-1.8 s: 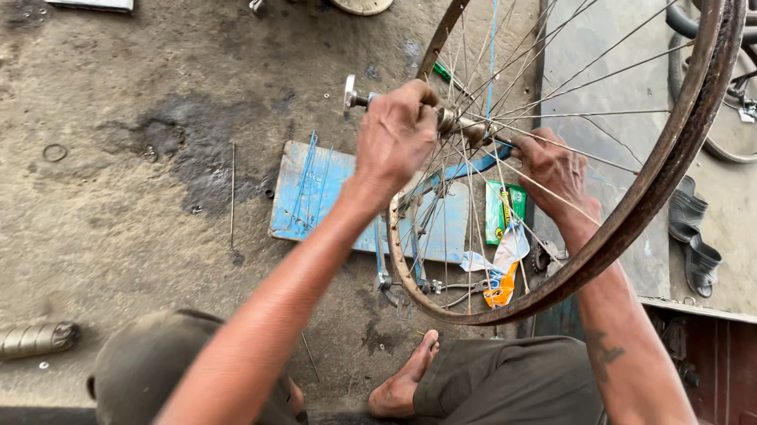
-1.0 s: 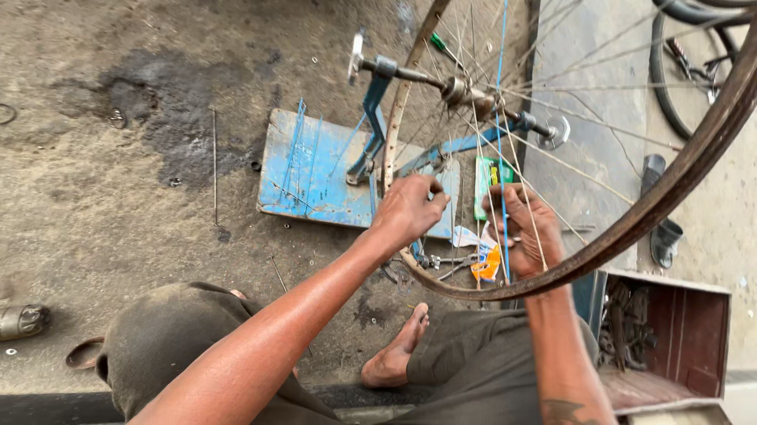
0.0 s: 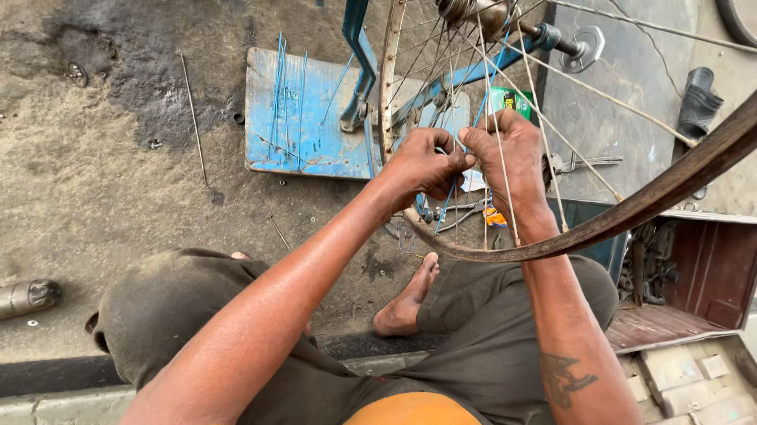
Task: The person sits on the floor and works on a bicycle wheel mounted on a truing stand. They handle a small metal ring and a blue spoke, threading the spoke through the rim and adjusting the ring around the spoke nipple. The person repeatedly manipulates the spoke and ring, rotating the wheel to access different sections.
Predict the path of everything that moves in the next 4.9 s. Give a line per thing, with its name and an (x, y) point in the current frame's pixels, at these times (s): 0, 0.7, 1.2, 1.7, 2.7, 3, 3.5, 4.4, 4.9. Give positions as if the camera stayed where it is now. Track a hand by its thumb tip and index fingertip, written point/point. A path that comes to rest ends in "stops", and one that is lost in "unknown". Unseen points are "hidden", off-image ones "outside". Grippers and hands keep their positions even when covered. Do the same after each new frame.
rusty bicycle wheel: (497, 47) (497, 47) (497, 47) (497, 47) (512, 126) (515, 129) (443, 108) (363, 269) (363, 269)
blue spoke: (473, 128) (474, 146) (476, 138) (477, 159) (471, 142) (465, 143) hidden hidden hidden
left hand: (473, 162)/(458, 169) (475, 162)/(465, 164) (472, 161)/(461, 158) (423, 121)/(425, 141) (422, 215)/(427, 217) (431, 235)/(435, 222) (434, 188)/(432, 165) outside outside/(131, 419)
right hand: (464, 140)/(474, 144) (469, 199)/(457, 197) (450, 205)/(449, 198) (448, 211)/(452, 209) (452, 229)/(447, 226) (476, 234)/(469, 230) (459, 246)/(454, 236) (389, 328)/(390, 317) (374, 337)/(379, 329)

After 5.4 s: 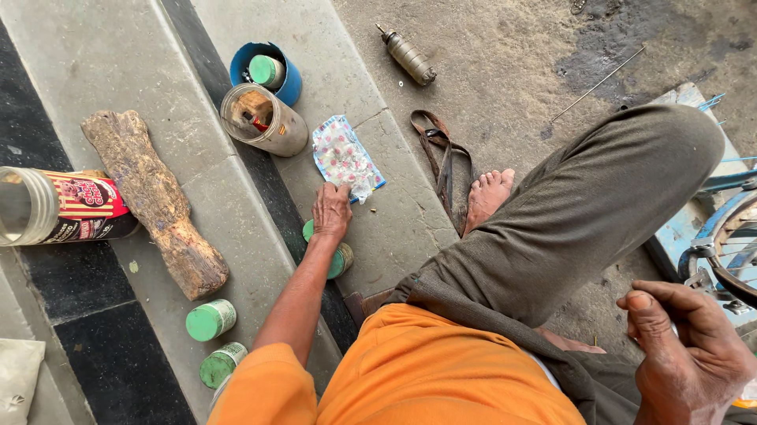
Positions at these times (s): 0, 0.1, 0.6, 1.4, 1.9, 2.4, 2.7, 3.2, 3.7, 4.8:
left hand: (343, 196)/(346, 185) (341, 196)/(345, 180) (335, 154)/(318, 158) (322, 138)/(318, 134) (313, 148)/(312, 142) (314, 154)/(308, 150) (363, 186)/(355, 167) (357, 199)/(359, 192) (353, 197)/(355, 176) (359, 177)/(358, 174)
right hand: (639, 292)/(644, 289) (639, 289)/(643, 288) (614, 285)/(618, 284) (649, 274)/(646, 274) (654, 273)/(652, 274) (664, 285)/(662, 282) (673, 264)/(673, 265) (497, 199)/(494, 190) (416, 178)/(415, 171) (407, 219)/(398, 222)

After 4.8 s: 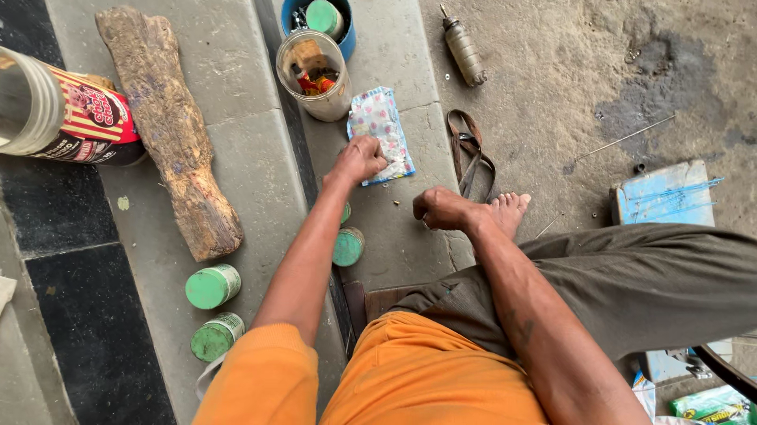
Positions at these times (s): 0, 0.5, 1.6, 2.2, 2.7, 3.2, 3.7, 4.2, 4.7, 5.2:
left hand: (380, 159)/(379, 156) (376, 163)/(382, 157) (393, 166)/(387, 150) (401, 149)/(401, 146) (415, 156)/(419, 149) (381, 166)/(378, 161) (387, 159)/(390, 150) stops
right hand: (424, 218)/(413, 218) (430, 203)/(415, 200) (422, 175)/(413, 169) (422, 137)/(410, 150) (423, 138)/(410, 154) (431, 144)/(426, 141) (436, 142)/(429, 137) (436, 140)/(430, 135) stops

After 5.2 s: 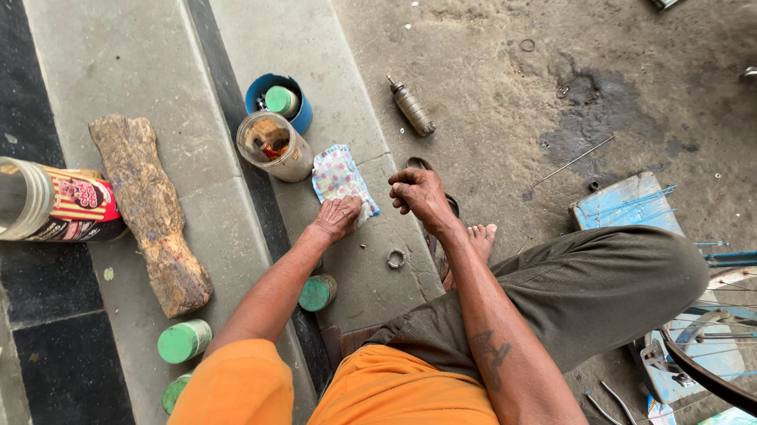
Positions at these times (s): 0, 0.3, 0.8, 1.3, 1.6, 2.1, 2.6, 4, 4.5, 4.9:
tiny metal washer: hidden hidden hidden (404, 184) (472, 199) (663, 241) hidden hidden hidden hidden
left hand: (356, 215)/(356, 203) (356, 212)/(354, 201) (355, 214)/(354, 197) (344, 198)/(347, 189) (378, 174)/(379, 167) (642, 206)/(649, 192) (658, 293)/(670, 286) (707, 286)/(699, 288) (687, 286)/(678, 288) (691, 283)/(683, 284)
right hand: (394, 184)/(389, 181) (399, 183)/(394, 177) (402, 183)/(397, 176) (414, 176)/(401, 164) (423, 164)/(415, 145) (685, 263)/(678, 224) (688, 316)/(705, 285) (698, 302)/(699, 294) (691, 303)/(682, 295) (714, 321)/(714, 319)

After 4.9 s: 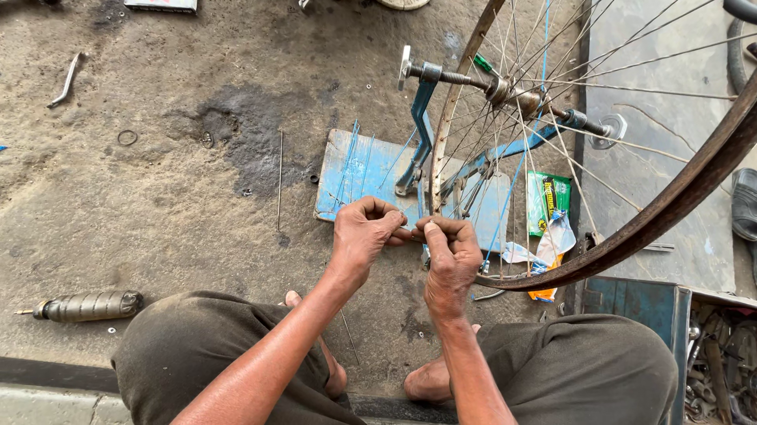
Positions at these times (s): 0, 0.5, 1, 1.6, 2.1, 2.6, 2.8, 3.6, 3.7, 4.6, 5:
rusty bicycle wheel: (516, 97) (516, 97) (516, 97) (516, 97) (516, 97) (516, 97) (516, 97) (518, 101) (517, 101) (545, 102) (546, 100)
blue spoke: (513, 183) (513, 183) (513, 183) (513, 183) (513, 183) (513, 183) (513, 183) (513, 183) (513, 183) (541, 169) (569, 146)
small silver spoke nipple: hidden (417, 230) (416, 228) (416, 228) (415, 227) (412, 231) (409, 235) hidden hidden (567, 341) (613, 310)
left hand: (400, 212)/(399, 213) (404, 217)/(404, 216) (408, 220)/(408, 218) (401, 220)/(408, 221) (403, 220)/(408, 221) (406, 228)/(409, 226) (404, 234)/(406, 231) (478, 256)/(475, 254) (481, 260)/(476, 260) (560, 239)/(563, 229) (606, 193)/(610, 186)
right hand: (432, 227)/(431, 224) (423, 236)/(423, 224) (421, 233)/(422, 227) (421, 234)/(422, 227) (419, 234)/(424, 222) (417, 237)/(423, 223) (412, 241)/(415, 226) (464, 340)/(466, 331) (485, 348)/(489, 339) (572, 354)/(577, 340) (614, 319)/(627, 312)

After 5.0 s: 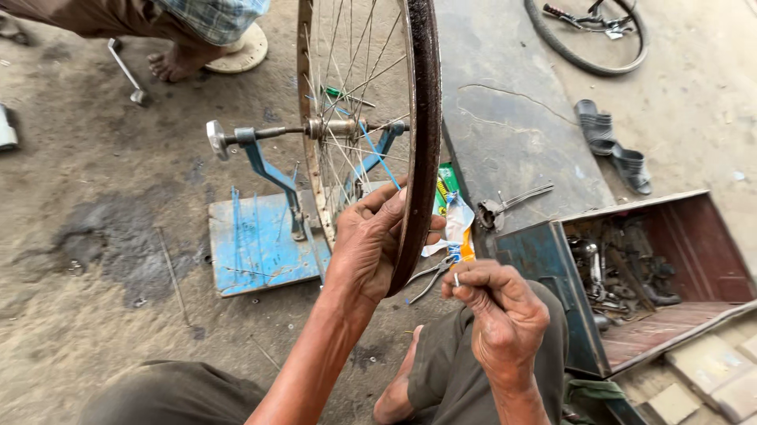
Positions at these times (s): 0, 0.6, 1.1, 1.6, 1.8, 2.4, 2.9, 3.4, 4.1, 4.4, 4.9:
rusty bicycle wheel: (335, 129) (332, 130) (330, 129) (329, 132) (329, 131) (330, 132) (330, 130) (327, 120) (337, 112) stops
blue spoke: (380, 156) (388, 157) (391, 158) (394, 158) (393, 157) (395, 159) (396, 158) (384, 154) (379, 145) stops
small silver spoke nipple: (457, 280) (440, 228) (433, 221) (437, 219) (436, 222) hidden hidden hidden hidden hidden hidden
left hand: (404, 189)/(418, 178) (414, 190)/(424, 175) (421, 195)/(429, 178) (427, 193)/(436, 177) (428, 193)/(437, 177) (429, 194)/(438, 178) (428, 194)/(414, 176) (414, 202)/(425, 195) (395, 185)/(397, 161) (404, 191)/(421, 184) (404, 196)/(418, 192)
right hand: (460, 287)/(466, 277) (441, 238)/(449, 223) (435, 230)/(441, 211) (438, 221)/(443, 204) (440, 222)/(441, 205) (440, 216)/(445, 201) (441, 210)/(448, 200) (428, 218)/(428, 202) (421, 209)/(427, 192) (422, 212)/(423, 193) (422, 217)/(424, 197)

